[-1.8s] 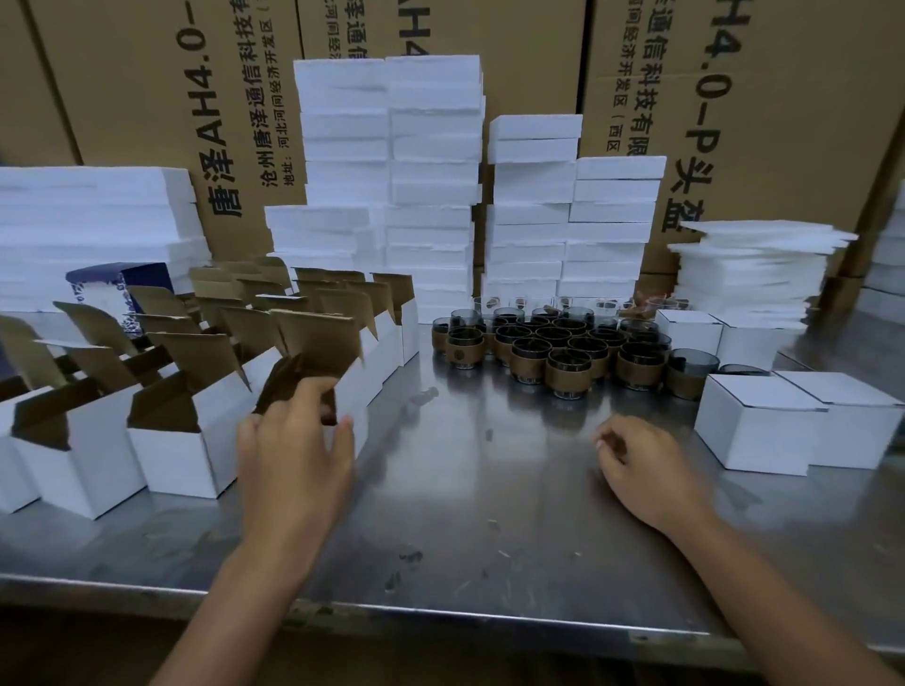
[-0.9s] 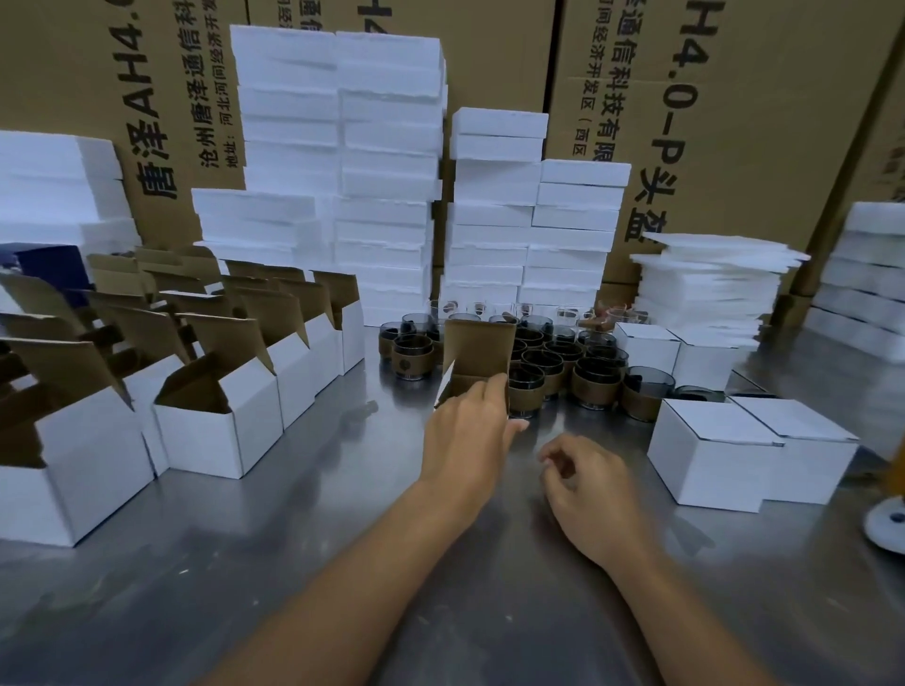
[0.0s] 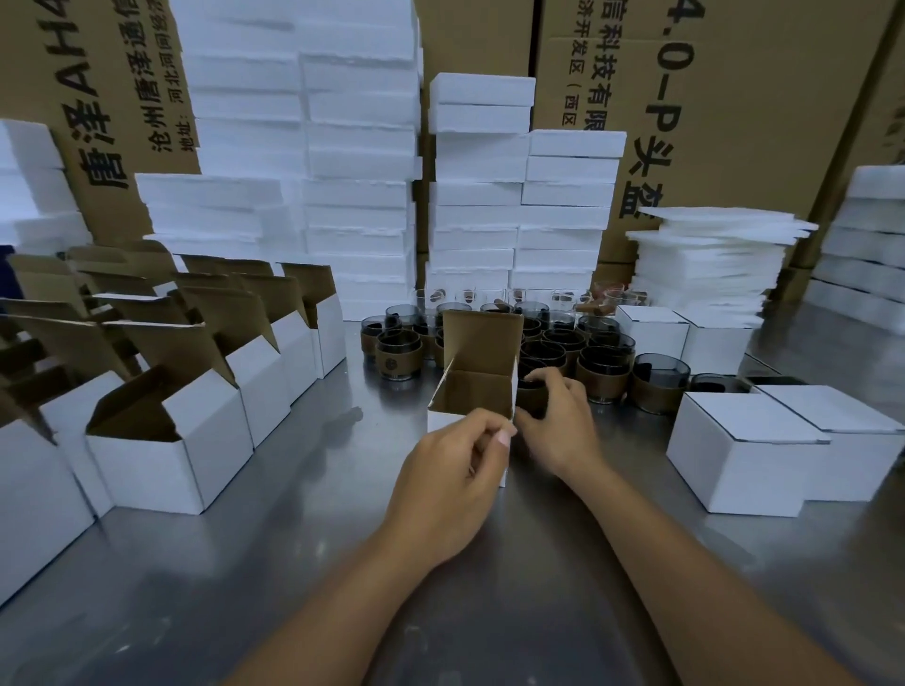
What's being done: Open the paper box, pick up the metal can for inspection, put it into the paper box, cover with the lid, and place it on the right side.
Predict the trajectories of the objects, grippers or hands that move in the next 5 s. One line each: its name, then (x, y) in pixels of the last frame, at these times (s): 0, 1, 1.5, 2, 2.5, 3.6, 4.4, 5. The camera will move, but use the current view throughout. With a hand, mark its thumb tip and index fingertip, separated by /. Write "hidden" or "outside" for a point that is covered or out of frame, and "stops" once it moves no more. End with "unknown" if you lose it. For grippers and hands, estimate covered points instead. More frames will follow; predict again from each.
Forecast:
dark glass cup with brown sleeve: (533, 399) (525, 443) (530, 425) (540, 435) (539, 442) (537, 435) (521, 466) (535, 435)
left hand: (506, 428)/(519, 435) (497, 439)/(517, 441) (482, 425)/(504, 438) (472, 413)/(507, 428) (486, 421)/(518, 417) (494, 430)/(508, 402) (498, 432)/(512, 435) (484, 423)/(499, 402)
right hand: (512, 409)/(522, 378) (517, 438)/(531, 403) (538, 416)/(513, 421) (526, 428)/(541, 398) (485, 475)/(543, 393) (498, 456)/(554, 380) (526, 424)/(493, 430) (496, 458)/(551, 391)

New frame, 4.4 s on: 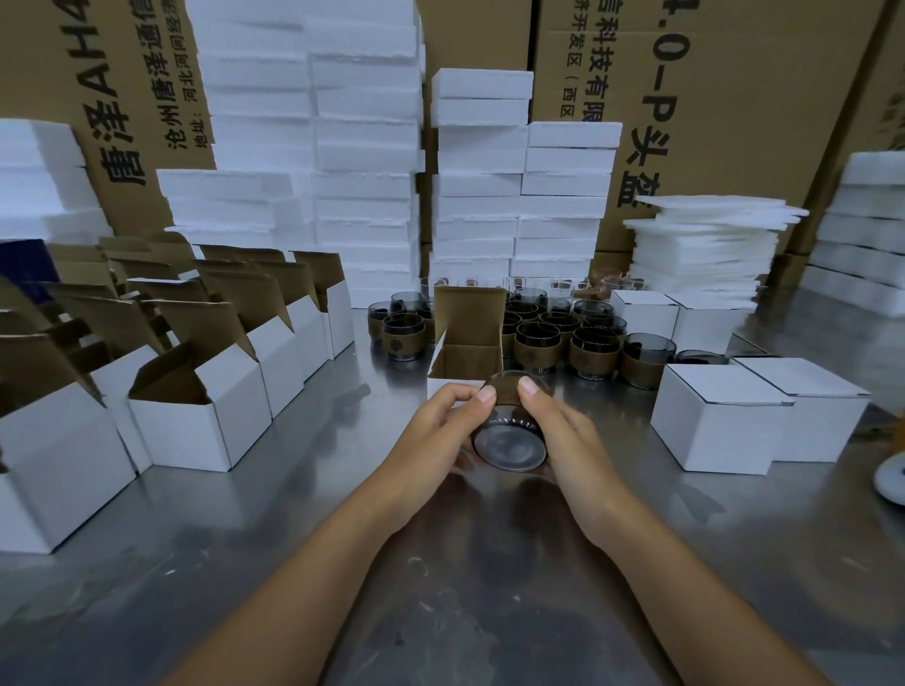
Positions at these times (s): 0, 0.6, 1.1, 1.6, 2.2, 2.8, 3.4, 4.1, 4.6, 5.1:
white paper box: (464, 371) (464, 371) (466, 382) (510, 428) (522, 428) (519, 430) (523, 428) (518, 432) (515, 436) (510, 437)
dark glass cup with brown sleeve: (511, 421) (524, 396) (516, 389) (523, 369) (533, 367) (521, 400) (521, 406) hidden hidden hidden
left hand: (489, 391)/(504, 398) (479, 388)/(492, 369) (460, 398)/(461, 363) (497, 412)/(497, 410) (512, 424)/(493, 422) (518, 426)/(505, 422) (482, 385)/(500, 382) (490, 396)/(495, 392) (471, 365)/(492, 378) (489, 396)/(485, 384)
right hand: (515, 386)/(486, 393) (489, 416)/(539, 358) (484, 419)/(529, 355) (507, 390)/(543, 329) (505, 399)/(521, 383) (516, 395)/(508, 395) (561, 372)/(568, 356) (533, 394)/(541, 361) (530, 370)/(521, 382) (507, 394)/(518, 382)

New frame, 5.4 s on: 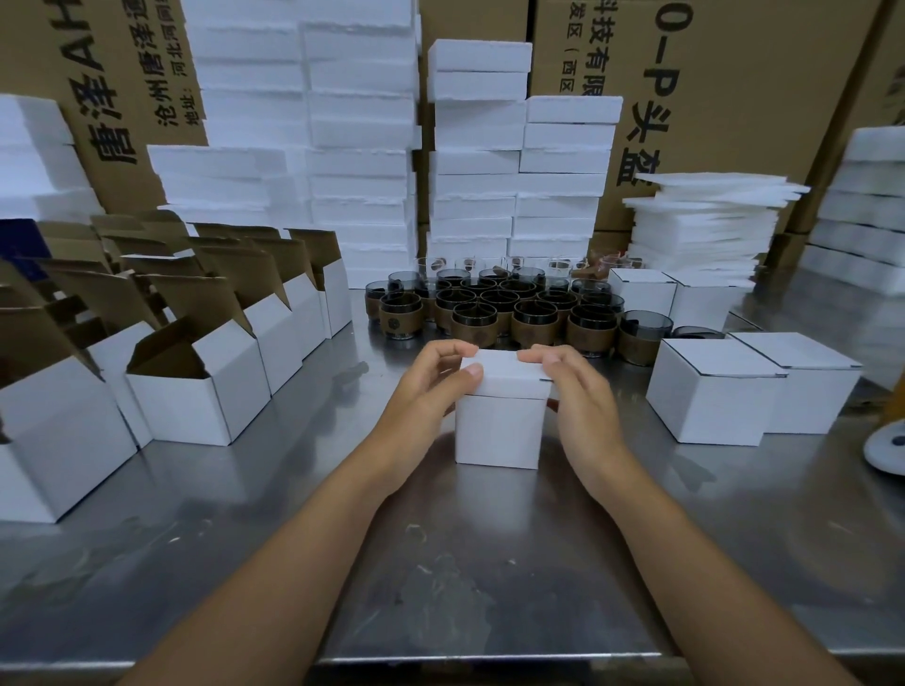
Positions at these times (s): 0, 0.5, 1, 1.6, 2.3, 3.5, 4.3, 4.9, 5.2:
white paper box: (502, 409) (493, 404) (499, 396) (577, 317) (724, 299) (709, 312) stops
white paper box: (199, 380) (199, 380) (199, 380) (199, 380) (199, 380) (199, 380) (199, 380) (204, 371) (299, 347)
left hand: (478, 363)/(483, 351) (475, 377)/(472, 333) (495, 364)/(457, 330) (464, 346)/(474, 344) (472, 364)/(481, 351) (475, 355)/(479, 350) (386, 352)/(392, 338) (229, 381)/(207, 331) (339, 360)/(323, 312)
right hand: (542, 352)/(514, 359) (531, 360)/(524, 340) (473, 408)/(502, 360) (564, 319)/(600, 260) (695, 294)/(746, 263) (643, 260)/(684, 228) (538, 388)/(530, 386) (540, 392)/(533, 393) (539, 392)/(531, 394)

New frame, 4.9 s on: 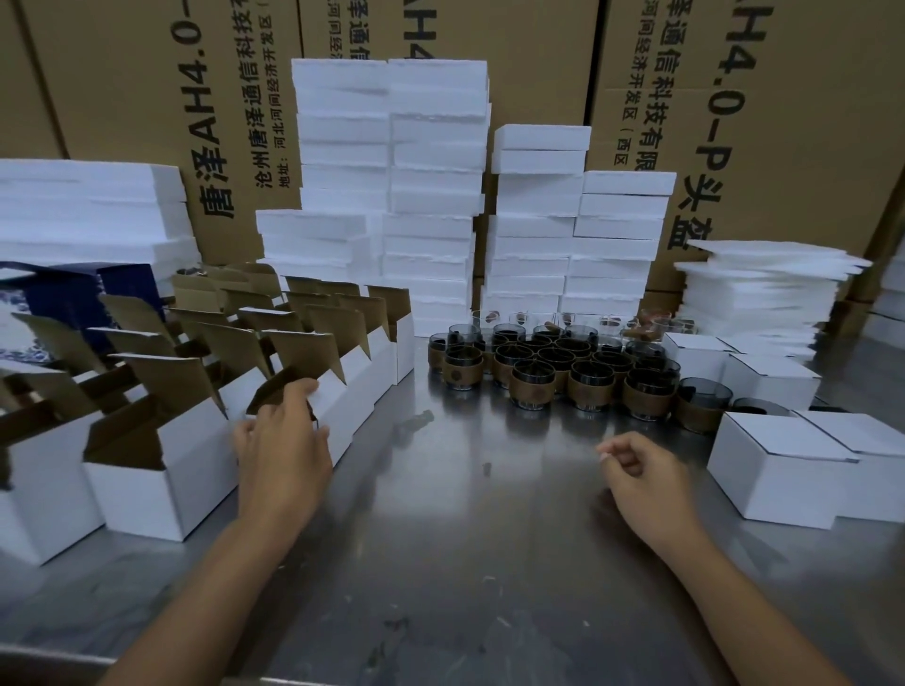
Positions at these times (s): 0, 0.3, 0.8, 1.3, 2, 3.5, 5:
white paper box: (300, 413) (387, 399) (531, 398) (536, 433) (536, 421) (557, 410) (557, 410)
dark glass cup with brown sleeve: (591, 385) (591, 385) (591, 385) (591, 385) (649, 392) (575, 436) (575, 447)
left hand: (324, 424)/(310, 380) (424, 414)/(414, 371) (565, 461)/(566, 407) (540, 416)/(527, 381) (544, 428)/(535, 391) (518, 415)/(529, 419) (548, 423)/(572, 420)
right hand: (601, 454)/(596, 456) (601, 454)/(594, 456) (594, 453)/(586, 452) (590, 442)/(585, 423) (589, 402)/(597, 375) (558, 433)/(603, 397) (533, 468)/(573, 401)

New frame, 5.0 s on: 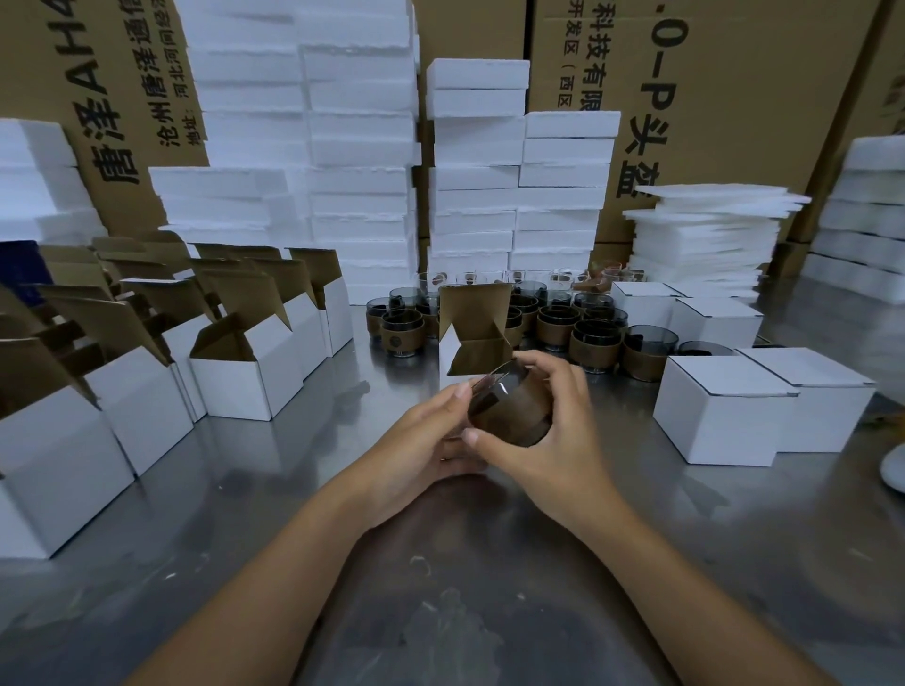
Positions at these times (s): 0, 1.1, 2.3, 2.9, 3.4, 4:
white paper box: (471, 362) (471, 362) (471, 362) (471, 362) (466, 394) (504, 425)
dark glass cup with brown sleeve: (511, 406) (502, 401) (525, 396) (516, 383) (510, 372) (514, 361)
left hand: (476, 382)/(508, 377) (474, 390)/(490, 356) (489, 410)/(499, 373) (459, 379)/(474, 351) (454, 389)/(466, 384) (482, 405)/(480, 404)
right hand: (464, 434)/(506, 356) (467, 436)/(498, 358) (533, 355)/(495, 379) (490, 407)/(525, 356) (485, 397)/(516, 343) (502, 381)/(515, 328)

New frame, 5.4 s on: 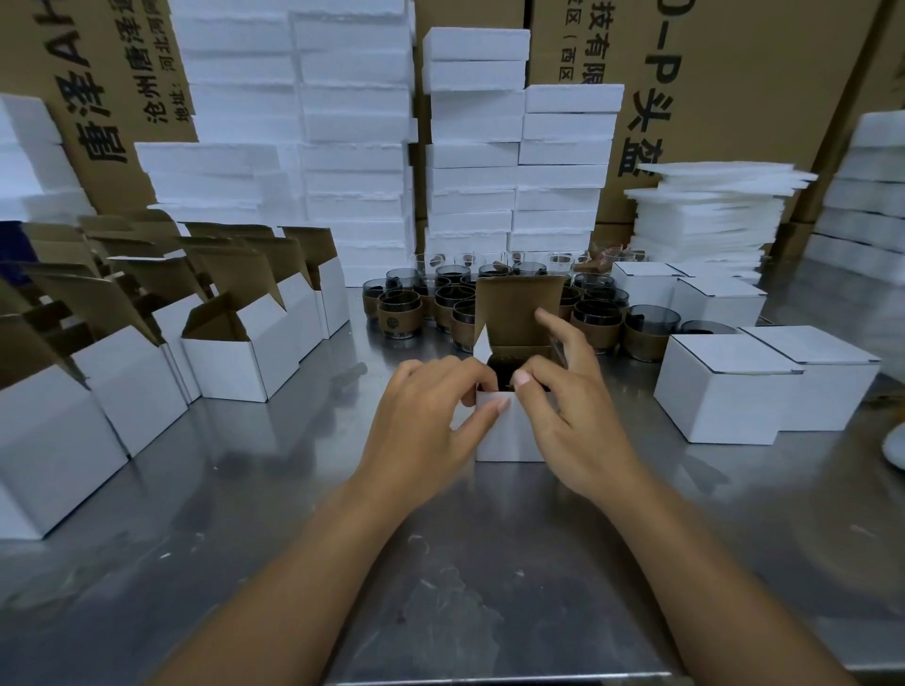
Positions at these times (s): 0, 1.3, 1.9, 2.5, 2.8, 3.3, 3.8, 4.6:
white paper box: (515, 400) (511, 407) (503, 408) (498, 405) (484, 396) (498, 391) (681, 198) (655, 254)
left hand: (506, 394)/(495, 392) (454, 342)/(481, 351) (479, 369)/(476, 359) (480, 371)/(456, 324) (462, 368)/(434, 321) (469, 348)/(447, 321) (444, 353)/(447, 342) (446, 367)/(452, 349)
right hand: (515, 371)/(503, 392) (545, 326)/(525, 346) (506, 361)/(515, 356) (533, 354)/(528, 352) (480, 406)/(500, 358) (461, 393)/(508, 343) (642, 209)/(704, 141) (625, 287)/(666, 222)

